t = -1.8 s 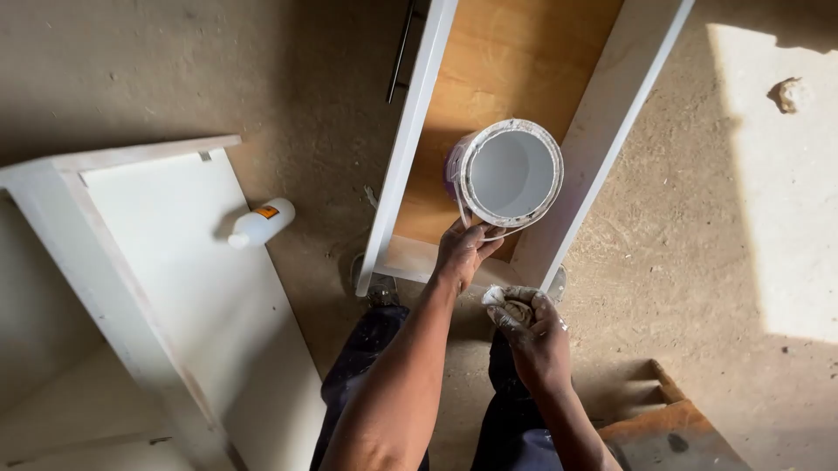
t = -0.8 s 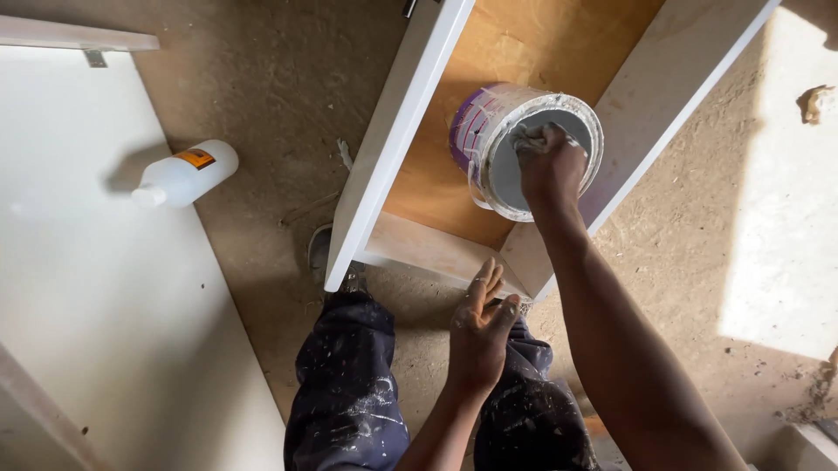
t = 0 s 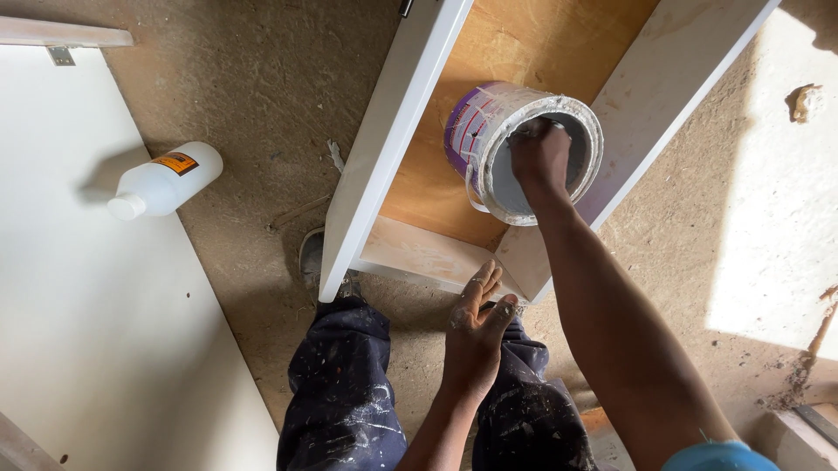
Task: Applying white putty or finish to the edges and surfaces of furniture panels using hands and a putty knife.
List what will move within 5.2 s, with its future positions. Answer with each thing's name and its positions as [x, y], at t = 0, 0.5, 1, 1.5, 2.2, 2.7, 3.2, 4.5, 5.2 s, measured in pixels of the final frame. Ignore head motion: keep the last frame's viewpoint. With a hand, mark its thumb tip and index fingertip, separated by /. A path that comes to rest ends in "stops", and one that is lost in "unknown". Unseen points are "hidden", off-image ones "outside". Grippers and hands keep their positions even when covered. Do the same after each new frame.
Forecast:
paint-soaked wadded rag: [529, 131] [529, 188] [523, 198] [530, 206] [526, 200] [539, 197] [530, 184] [539, 167] [525, 130]
right hand: [526, 145]/[531, 148] [526, 181]/[527, 180] [521, 189]/[521, 191] [531, 197]/[532, 202] [525, 184]/[526, 192] [545, 195]/[538, 186] [524, 191]/[521, 179] [536, 171]/[537, 164] [525, 140]/[523, 141]

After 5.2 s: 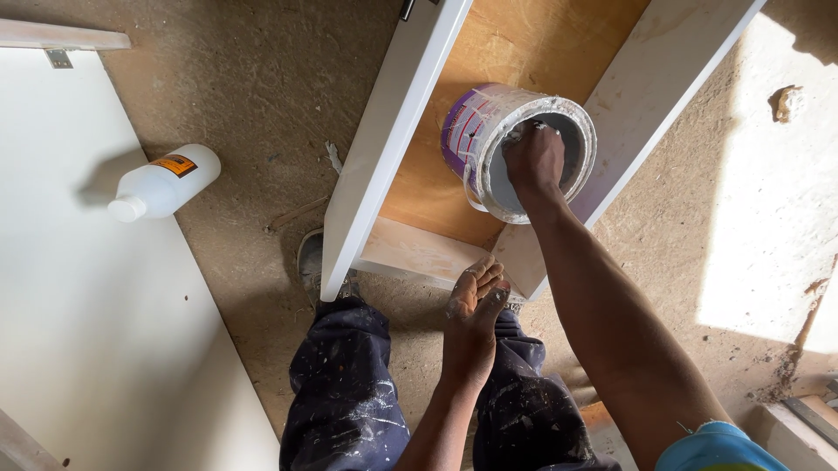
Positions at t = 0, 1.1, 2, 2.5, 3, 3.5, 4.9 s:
paint-soaked wadded rag: [520, 132] [520, 189] [649, 340] outside outside outside outside
left hand: [501, 288]/[494, 259] [500, 281]/[496, 253] [547, 319]/[549, 298] outside/[635, 452] outside outside outside/[787, 460]
right hand: [520, 142]/[518, 143] [523, 175]/[521, 179] [652, 310]/[632, 313] outside outside outside outside

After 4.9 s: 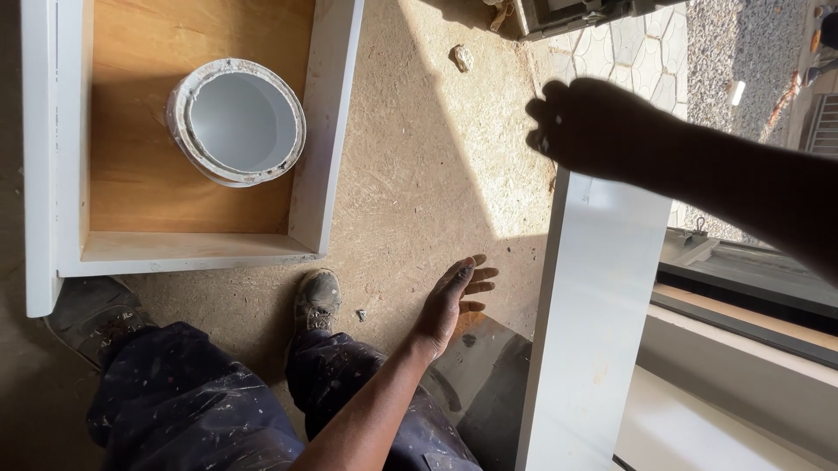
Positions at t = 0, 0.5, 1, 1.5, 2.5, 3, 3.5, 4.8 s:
paint-soaked wadded rag: [543, 133] [538, 162] [529, 90] [529, 313] [538, 216] [543, 165] [329, 134] [235, 122]
left hand: [467, 263]/[488, 257] [463, 262]/[483, 255] [463, 260]/[482, 255] [462, 265]/[477, 264] [453, 279]/[468, 282] [440, 257]/[458, 261] [286, 197]/[316, 196] [139, 188]/[182, 182]
right hand: [585, 136]/[547, 125] [551, 168]/[546, 162] [554, 95]/[556, 95] [549, 314]/[552, 311] [543, 184]/[541, 194] [546, 221]/[552, 222] [325, 143]/[316, 131] [231, 115]/[232, 120]

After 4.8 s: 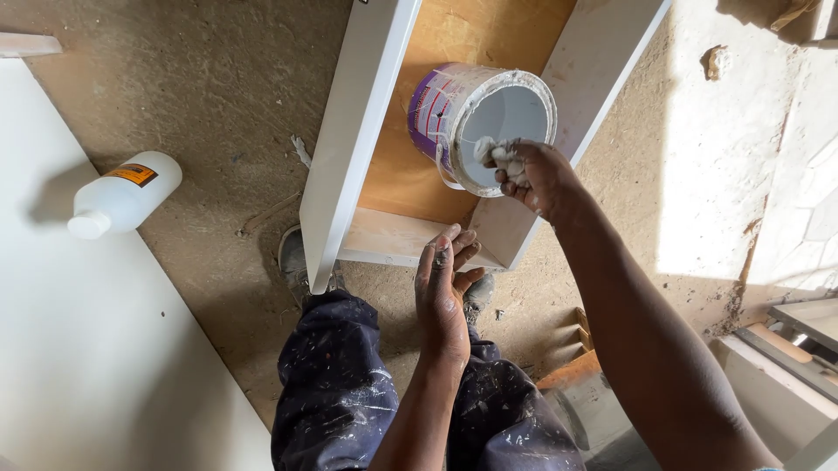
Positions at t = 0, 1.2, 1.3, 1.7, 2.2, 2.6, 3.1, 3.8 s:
paint-soaked wadded rag: [498, 157] [609, 360] [644, 399] outside outside outside outside hidden
left hand: [440, 243]/[458, 228] [471, 426]/[493, 394] [494, 461]/[513, 425] outside outside outside outside outside
right hand: [498, 151]/[493, 153] [609, 338]/[612, 352] [662, 387]/[642, 392] outside outside outside outside outside

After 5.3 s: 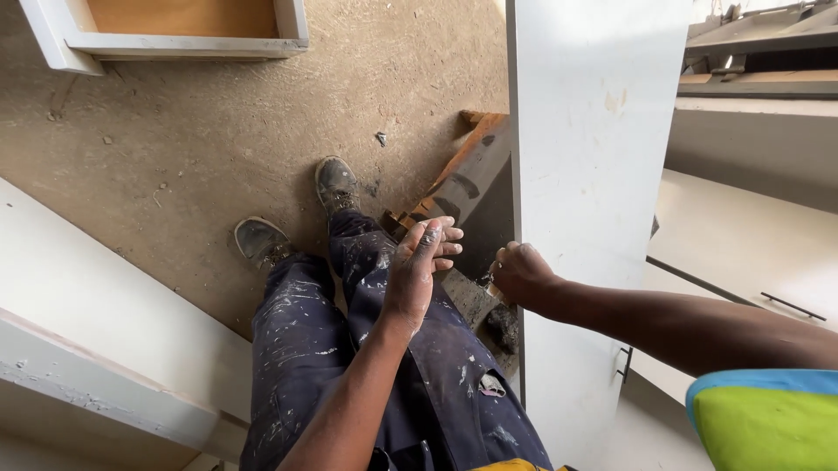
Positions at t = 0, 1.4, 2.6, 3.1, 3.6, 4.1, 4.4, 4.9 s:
paint-soaked wadded rag: [498, 280] outside outside outside outside outside outside outside
left hand: [434, 221]/[453, 222] outside outside outside outside stops
right hand: [512, 278]/[516, 279] outside outside outside outside outside outside outside

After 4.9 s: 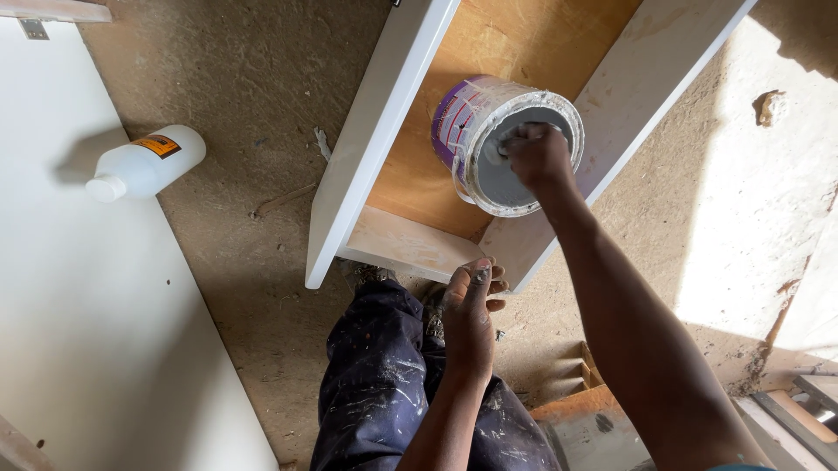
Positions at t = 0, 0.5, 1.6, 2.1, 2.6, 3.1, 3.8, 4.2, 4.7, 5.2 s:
paint-soaked wadded rag: [508, 143] [501, 187] [512, 186] [531, 202] [502, 210] [512, 181] [505, 200] [698, 318] outside outside
left hand: [483, 264]/[492, 264] [485, 263]/[494, 261] [484, 270]/[497, 269] [483, 277]/[500, 277] [477, 282]/[495, 280] [471, 284]/[492, 279] [478, 294]/[500, 289] [522, 393]/[534, 378] outside outside
right hand: [512, 144]/[503, 152] [506, 187]/[500, 184] [506, 171]/[519, 175] [533, 199]/[518, 199] [506, 204]/[510, 206] [517, 173]/[523, 179] [504, 178]/[512, 191] [714, 282]/[678, 291] outside outside

